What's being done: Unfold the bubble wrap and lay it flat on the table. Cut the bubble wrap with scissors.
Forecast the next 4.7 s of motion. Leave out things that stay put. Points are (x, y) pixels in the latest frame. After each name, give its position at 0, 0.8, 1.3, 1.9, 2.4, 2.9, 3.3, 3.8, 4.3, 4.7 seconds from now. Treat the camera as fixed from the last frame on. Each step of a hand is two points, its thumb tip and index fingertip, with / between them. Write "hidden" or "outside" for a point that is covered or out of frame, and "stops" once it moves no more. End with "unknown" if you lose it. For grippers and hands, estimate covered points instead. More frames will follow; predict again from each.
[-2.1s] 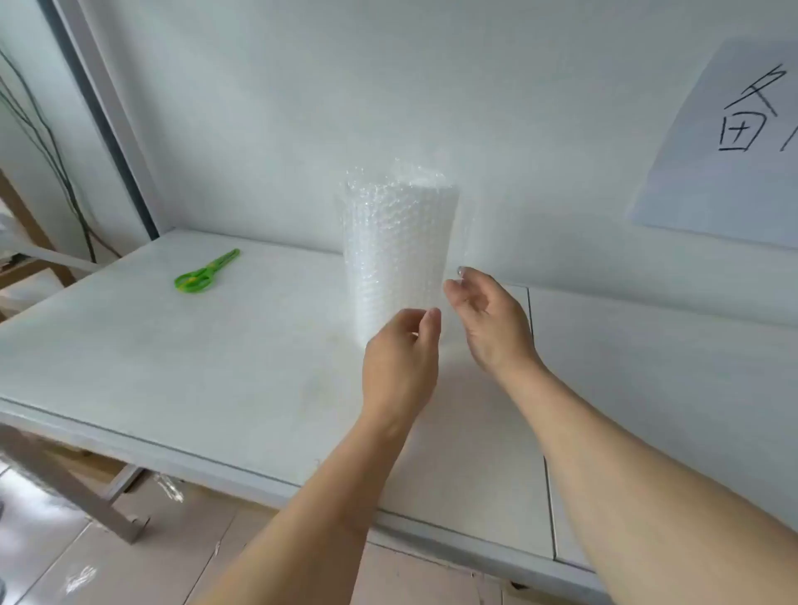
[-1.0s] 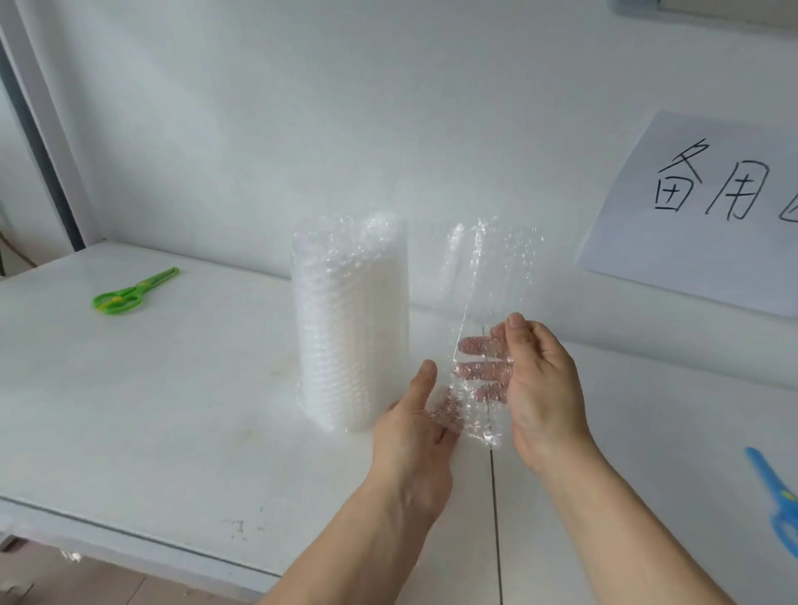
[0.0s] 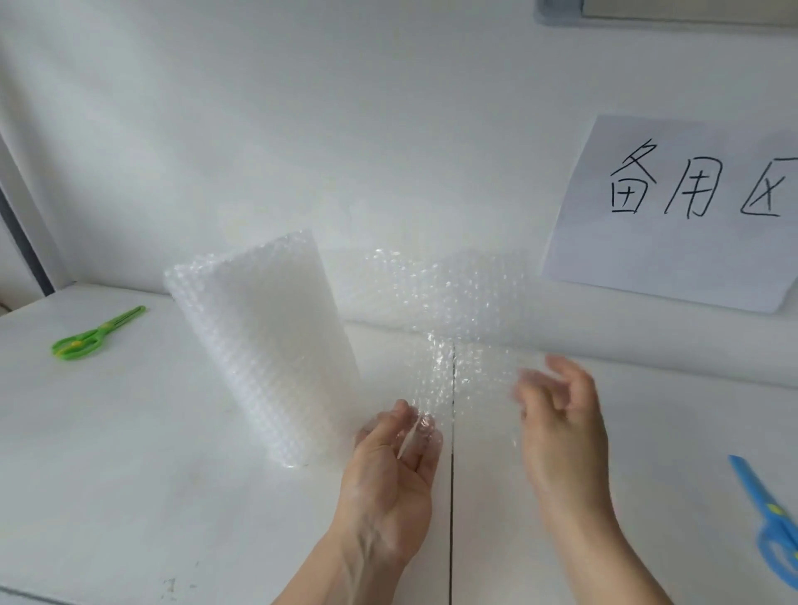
roll of clear bubble wrap: (272, 346) (280, 349) (345, 315) (362, 352) (387, 371) (393, 391) (411, 403) (427, 404) stops
blue scissors: (772, 516) (772, 516) (772, 516) (772, 516) (772, 516) (772, 516) (772, 516) (777, 499) (780, 519) (774, 495)
left hand: (416, 407)/(404, 408) (392, 398)/(390, 405) (406, 409)/(407, 414) (416, 404)/(425, 424) (471, 417)/(486, 432) (497, 451)/(512, 459) (538, 475)/(550, 487) (559, 479)/(561, 492) stops
right hand: (522, 376)/(532, 356) (439, 260)/(466, 284) (457, 266)/(473, 287) (517, 313)/(534, 327) (518, 382)/(551, 366) (544, 437)/(572, 411) (625, 442)/(644, 425) (758, 520)/(778, 525) (787, 532)/outside (765, 505)/(759, 524)

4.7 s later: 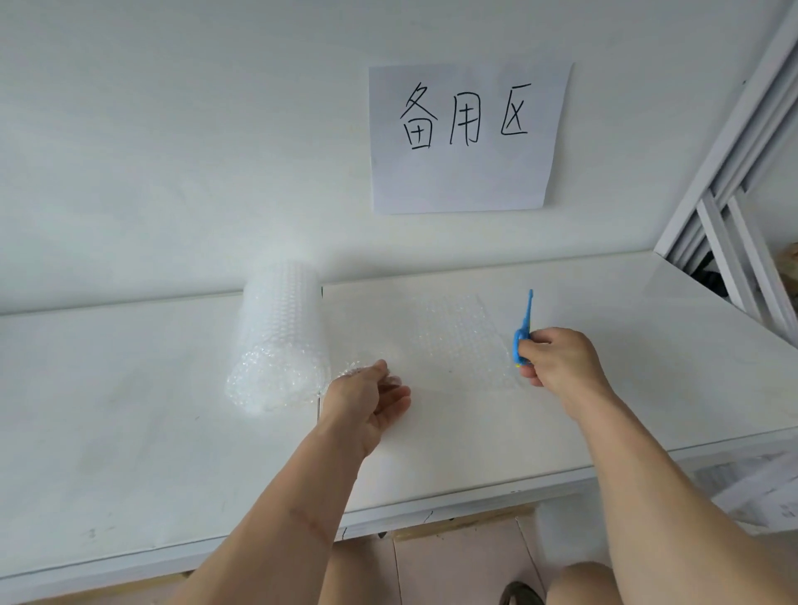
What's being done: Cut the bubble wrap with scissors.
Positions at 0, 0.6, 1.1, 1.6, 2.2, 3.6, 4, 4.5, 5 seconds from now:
roll of clear bubble wrap: (279, 341) (282, 339) (286, 339) (287, 337) (290, 337) (295, 338) (298, 339) stops
blue scissors: (522, 334) (434, 357) (443, 400) (435, 392) (430, 386) (429, 384) (428, 378) (427, 374) (426, 370)
left hand: (390, 366)/(392, 373) (393, 358)/(399, 370) (392, 349)/(399, 357) (404, 359)/(405, 364) (406, 363)/(409, 364) (410, 364)/(413, 369) stops
right hand: (520, 342)/(519, 355) (425, 382)/(425, 372) (438, 376)/(433, 414) (423, 370)/(419, 407) (417, 367)/(415, 399) (413, 371)/(415, 397) (411, 365)/(413, 395) (411, 360)/(410, 389) (410, 358)/(415, 385)

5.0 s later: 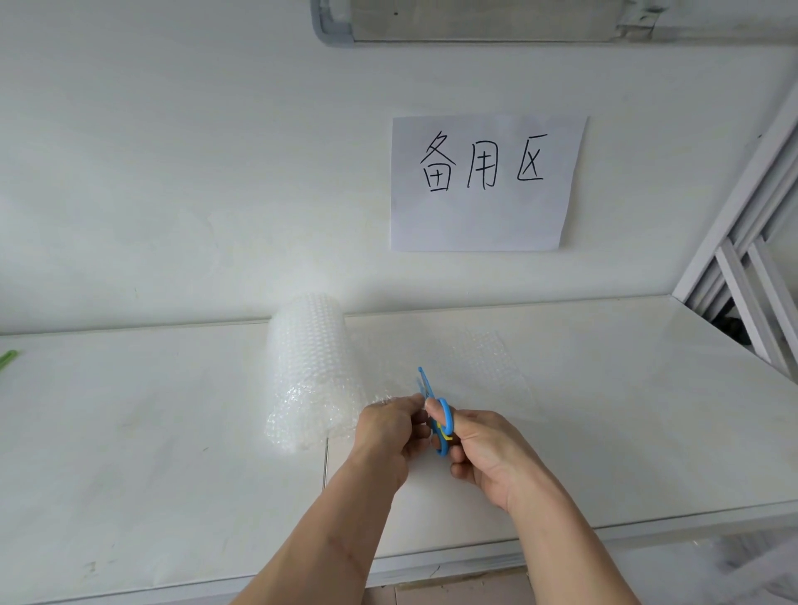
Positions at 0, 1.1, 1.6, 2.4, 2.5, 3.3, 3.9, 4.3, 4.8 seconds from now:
roll of clear bubble wrap: (314, 373) (316, 372) (319, 370) (323, 365) (324, 365) (325, 366) (325, 366) (323, 365) (340, 360)
blue scissors: (438, 414) (437, 414) (435, 412) (435, 405) (434, 404) (437, 399) (437, 389) (437, 388) (449, 392)
left hand: (424, 404)/(430, 410) (425, 397)/(428, 407) (421, 396)/(428, 401) (422, 396)/(428, 404) (423, 399)/(428, 406) (428, 396)/(432, 405) (424, 395)/(428, 406) (418, 393)/(424, 404) (437, 345)/(443, 369)
right hand: (421, 400)/(426, 428) (421, 399)/(423, 429) (419, 396)/(425, 426) (419, 391)/(426, 418) (417, 391)/(420, 418) (418, 384)/(423, 415) (420, 377)/(428, 406) (422, 376)/(428, 405) (434, 386)/(439, 408)

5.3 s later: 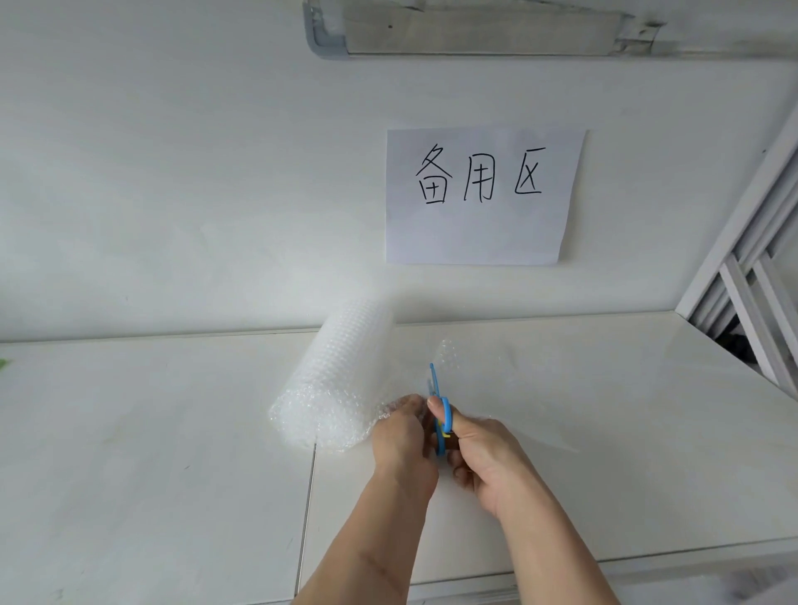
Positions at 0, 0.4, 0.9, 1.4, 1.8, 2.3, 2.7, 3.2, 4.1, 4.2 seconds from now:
roll of clear bubble wrap: (333, 377) (334, 378) (333, 379) (335, 380) (334, 380) (333, 382) (334, 383) (341, 376) (358, 370) (362, 367)
blue scissors: (441, 412) (440, 412) (436, 416) (441, 421) (442, 428) (438, 408) (445, 410) (447, 413) (456, 432) (458, 431)
left hand: (426, 409)/(434, 411) (428, 413)/(433, 415) (427, 418)/(430, 418) (419, 405)/(428, 409) (419, 405)/(429, 410) (419, 406)/(432, 416) (424, 408)/(431, 411) (432, 393)/(434, 401) (433, 403)/(432, 395) (433, 403)/(436, 396)
right hand: (425, 400)/(432, 428) (421, 401)/(430, 430) (421, 401)/(429, 434) (420, 406)/(433, 433) (424, 409)/(429, 447) (418, 393)/(428, 428) (428, 395)/(429, 426) (433, 404)/(437, 442) (442, 412)/(440, 449) (444, 411)/(443, 450)

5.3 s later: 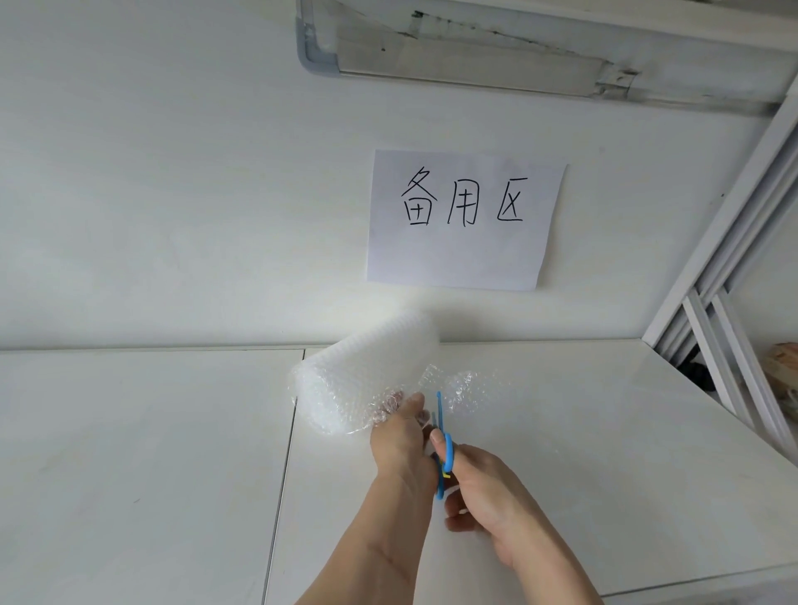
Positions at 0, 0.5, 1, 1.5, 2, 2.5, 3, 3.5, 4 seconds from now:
blue scissors: (445, 448) (444, 447) (449, 437) (447, 433) (449, 428) (452, 418) (454, 410) stops
left hand: (427, 399)/(429, 410) (430, 413)/(429, 423) (431, 414)/(431, 418) (430, 415)/(432, 414) (431, 421)/(434, 420) (434, 419)/(435, 418) (433, 423)/(433, 417) (432, 425)/(429, 416) (427, 427)/(424, 420)
right hand: (436, 426)/(429, 468) (434, 426)/(426, 461) (436, 422)/(437, 457) (432, 419)/(432, 452) (434, 411)/(437, 450) (436, 402)/(438, 435) (440, 395)/(437, 425) (442, 391)/(439, 417) (440, 388)/(438, 413)

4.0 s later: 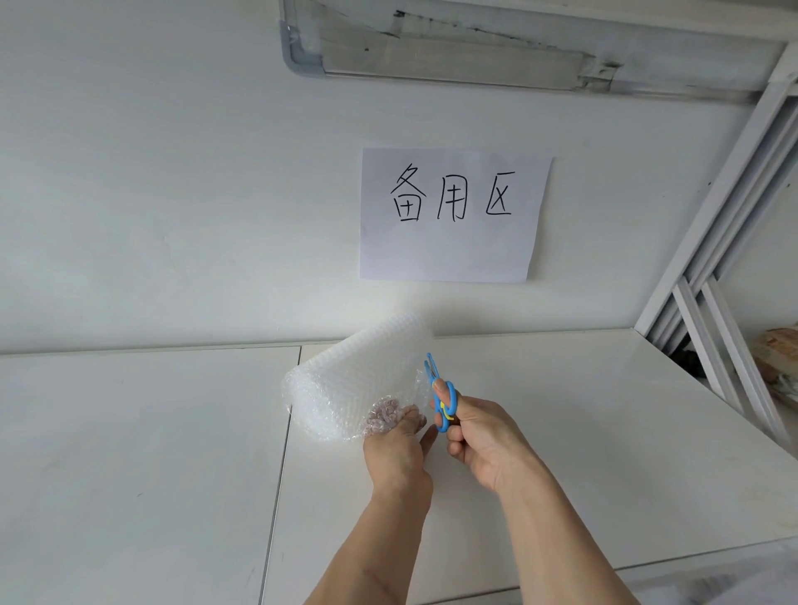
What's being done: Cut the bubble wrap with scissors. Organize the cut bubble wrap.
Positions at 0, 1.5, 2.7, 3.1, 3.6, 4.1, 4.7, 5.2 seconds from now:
roll of clear bubble wrap: (358, 378) (328, 389) (286, 399) (278, 398) stops
blue scissors: (444, 395) (416, 417) (451, 436) (535, 436) (571, 444) (555, 457) stops
clear bubble wrap sheet: hidden hidden (461, 445) (461, 445) (470, 449) (460, 471) (444, 477) (445, 452)
left hand: (420, 418)/(417, 411) (390, 432)/(390, 427) (388, 419)/(393, 441) (487, 451)/(482, 429) (470, 496)/(437, 455) (442, 487)/(419, 486) (409, 439)/(393, 469) (413, 451)/(399, 428)
right hand: (431, 379)/(430, 404) (405, 404)/(410, 424) (439, 419)/(451, 426) (512, 425)/(517, 429) (558, 444)/(556, 444) (527, 444)/(519, 445) (517, 499)/(487, 462) (502, 455)/(497, 482)

